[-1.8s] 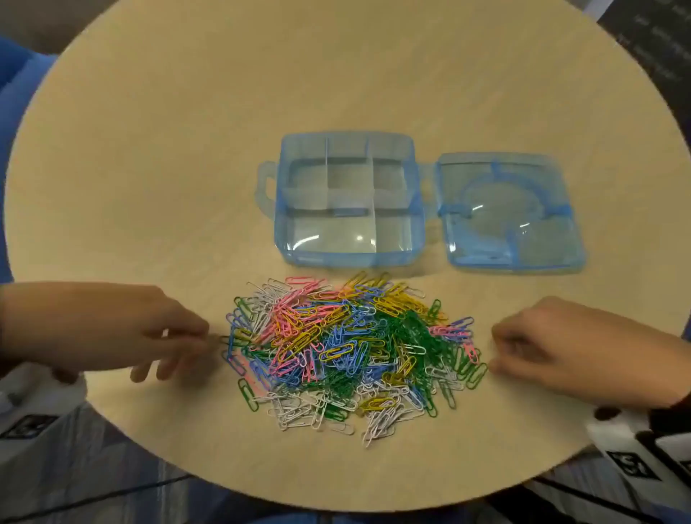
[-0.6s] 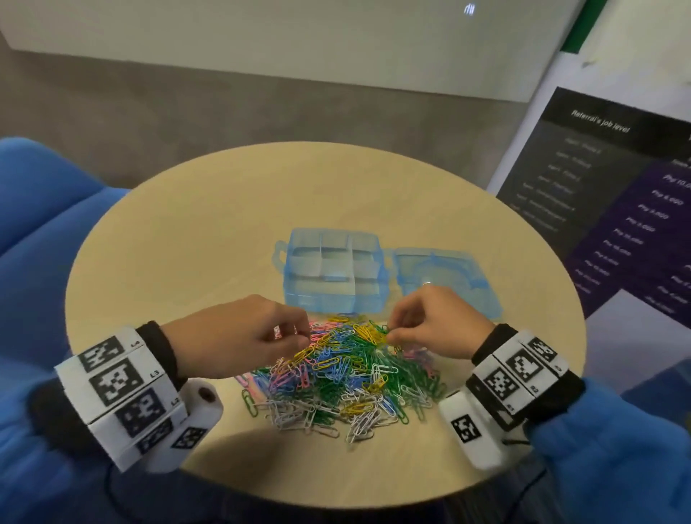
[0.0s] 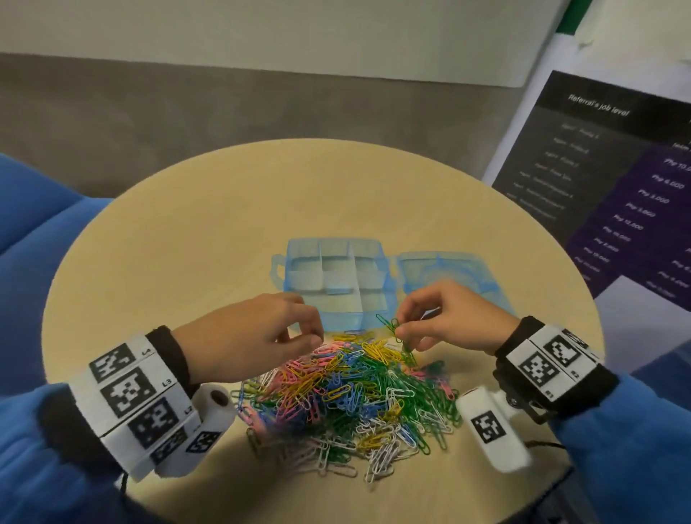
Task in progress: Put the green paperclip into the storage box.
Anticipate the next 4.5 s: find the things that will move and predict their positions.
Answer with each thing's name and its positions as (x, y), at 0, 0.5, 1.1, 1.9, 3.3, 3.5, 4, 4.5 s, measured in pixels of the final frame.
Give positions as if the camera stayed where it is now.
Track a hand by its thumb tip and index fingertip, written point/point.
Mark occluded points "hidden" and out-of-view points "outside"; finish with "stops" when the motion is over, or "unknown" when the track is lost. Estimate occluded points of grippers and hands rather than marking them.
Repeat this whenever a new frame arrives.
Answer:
small bunch of green paperclips: (394, 330) (384, 304) (387, 273) (394, 261) (402, 250) (379, 298) stops
yellow paperclip: hidden hidden hidden hidden (356, 275) (329, 297) stops
left hand: (325, 337)/(325, 344) (318, 315)/(309, 329) (333, 296)/(312, 326) (337, 294)/(327, 302) (363, 273)/(355, 272) (338, 271)/(328, 272) (332, 329)/(332, 322) (343, 371)/(339, 358)
right hand: (397, 333)/(400, 331) (388, 314)/(389, 308) (386, 282)/(390, 278) (388, 266)/(392, 261) (394, 257)/(401, 253) (386, 269)/(389, 269) (394, 356)/(389, 350) (369, 373)/(368, 363)

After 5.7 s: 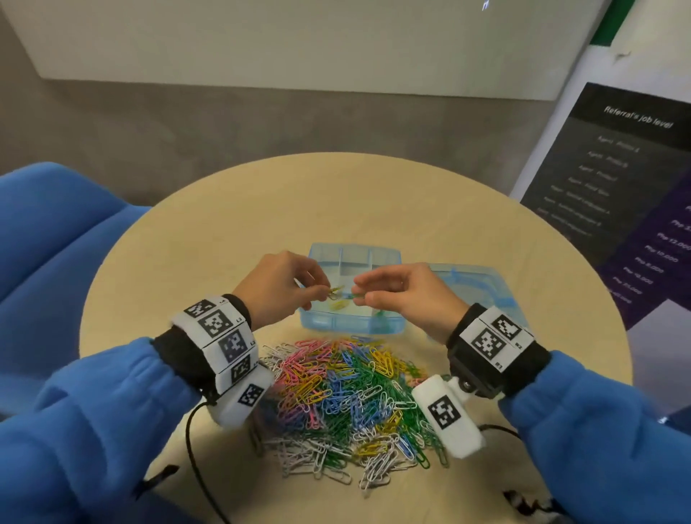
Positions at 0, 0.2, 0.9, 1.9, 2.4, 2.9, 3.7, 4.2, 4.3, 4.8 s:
green paperclip: hidden hidden hidden hidden hidden hidden (359, 332) (380, 329) (383, 329) (383, 285)
left hand: (327, 289)/(327, 291) (320, 291)/(325, 290) (341, 300)/(336, 295) (333, 287)/(349, 290) (334, 304)/(346, 303) (304, 375)/(308, 355) (332, 338)/(336, 327) (376, 330)/(378, 333) (376, 324)/(380, 329) (376, 280)/(376, 288)
right hand: (366, 300)/(358, 285) (370, 299)/(360, 289) (398, 312)/(396, 319) (474, 331)/(458, 340) (429, 374)/(426, 373) (349, 390)/(352, 351) (376, 337)/(373, 330) (383, 343)/(379, 326) (389, 343)/(387, 325) (410, 351)/(402, 346)

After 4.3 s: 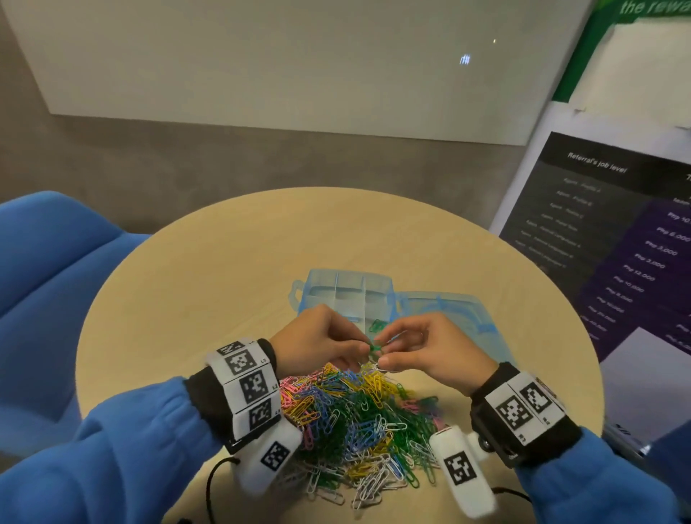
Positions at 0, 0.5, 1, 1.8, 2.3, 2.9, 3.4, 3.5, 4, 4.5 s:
green paperclip: (374, 352) (374, 311) hidden hidden hidden hidden hidden hidden hidden hidden
green paperclip: hidden hidden hidden hidden hidden (364, 362) (368, 349) (369, 346) (372, 334) hidden
blue paperclip: hidden hidden hidden hidden hidden hidden hidden hidden (333, 349) (316, 328)
left hand: (367, 347)/(371, 352) (367, 306)/(367, 313) (384, 302)/(381, 302) (347, 456)/(349, 405) (339, 403)/(341, 395) (361, 370)/(362, 369) (363, 366)/(363, 374) (362, 366)/(361, 377) (334, 327)/(341, 335) (315, 307)/(323, 313)
right hand: (379, 365)/(377, 348) (399, 373)/(392, 368) (412, 363)/(402, 364) (380, 420)/(383, 408) (388, 401)/(392, 399) (377, 368)/(370, 355) (370, 363)/(371, 365) (367, 363)/(370, 366) (384, 336)/(387, 342) (396, 325)/(395, 332)

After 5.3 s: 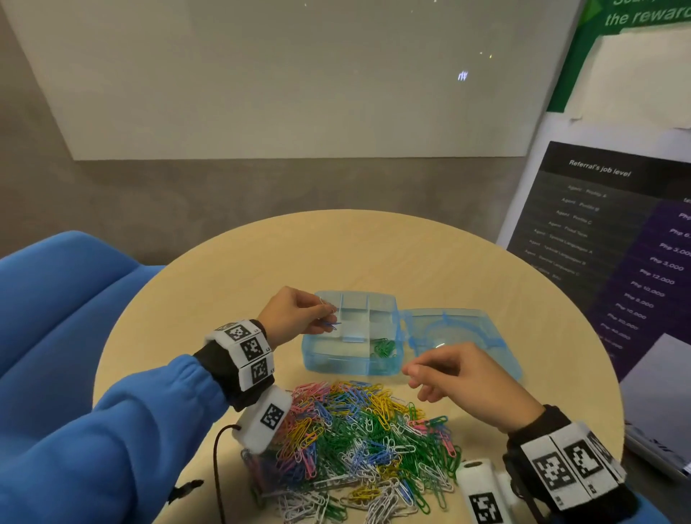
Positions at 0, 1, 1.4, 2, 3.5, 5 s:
left hand: (329, 307)/(333, 314) (353, 283)/(343, 302) (353, 387)/(354, 370) (351, 418)/(355, 390) (371, 362)/(388, 344) (365, 349)/(368, 348)
right hand: (409, 367)/(404, 376) (418, 363)/(412, 369) (411, 373)/(407, 381) (405, 381)/(403, 389) (406, 334)/(353, 347) (387, 346)/(366, 347)

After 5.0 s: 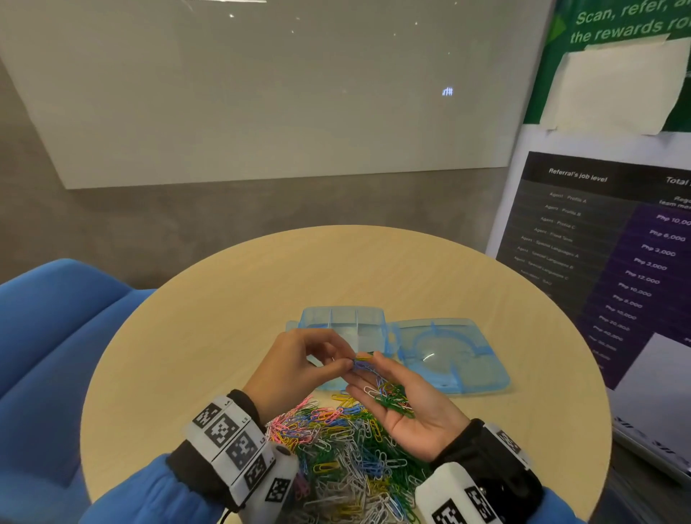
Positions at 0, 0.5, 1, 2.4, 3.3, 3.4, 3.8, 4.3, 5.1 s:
handful of mixed-color paperclips: (388, 394) (401, 390) (416, 379) (402, 381) (403, 384) (406, 383) (406, 388) (419, 385) (432, 371)
blue paperclip: (362, 367) (350, 344) (315, 313) hidden hidden hidden hidden hidden hidden
left hand: (350, 363)/(353, 362) (337, 340)/(345, 342) (312, 305)/(312, 307) (390, 356)/(393, 350) (365, 346)/(368, 346) (382, 369)/(388, 366) (375, 353)/(374, 354) (374, 297)/(377, 294) (376, 327)/(374, 327)
right hand: (371, 359)/(351, 361) (383, 356)/(362, 357) (406, 345)/(379, 344) (424, 334)/(371, 352) (422, 339)/(376, 354) (422, 336)/(376, 351) (419, 339)/(375, 354) (429, 342)/(390, 354) (440, 331)/(402, 335)

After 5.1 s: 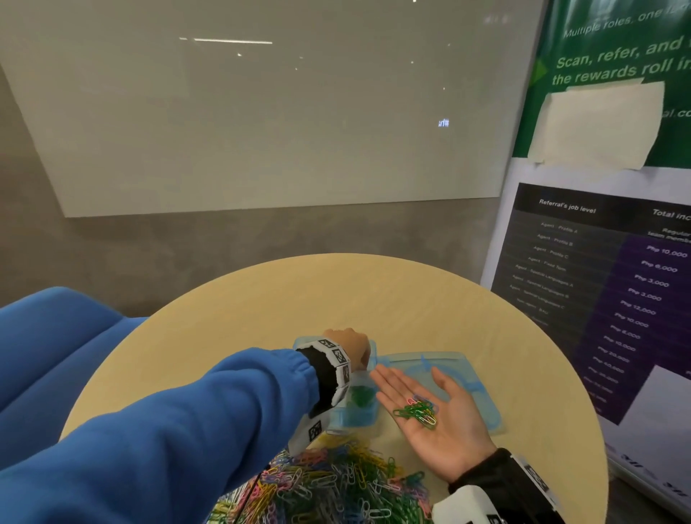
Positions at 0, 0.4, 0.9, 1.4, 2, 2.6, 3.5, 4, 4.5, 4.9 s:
handful of mixed-color paperclips: (418, 412) (419, 409) (423, 406) (428, 405) (408, 415) (406, 422) (414, 416) (428, 415) (446, 410) (452, 404)
white paperclip: hidden hidden hidden hidden hidden (404, 427) (381, 382) (368, 359) (364, 380) (381, 405)
left hand: (365, 361)/(363, 361) (356, 360)/(358, 360) (347, 333)/(344, 334) (328, 382)/(331, 382) (380, 394)/(383, 383) (371, 395)/(366, 400) (399, 403)/(395, 407) (361, 350)/(358, 357) (365, 363)/(360, 370) (376, 385)/(378, 390)
right hand: (426, 368)/(388, 372) (428, 364)/(388, 368) (431, 360)/(392, 364) (436, 360)/(394, 364) (433, 366)/(374, 378) (427, 373)/(373, 379) (429, 368)/(377, 375) (438, 368)/(393, 374) (451, 370)/(410, 371) (458, 374)/(418, 364)

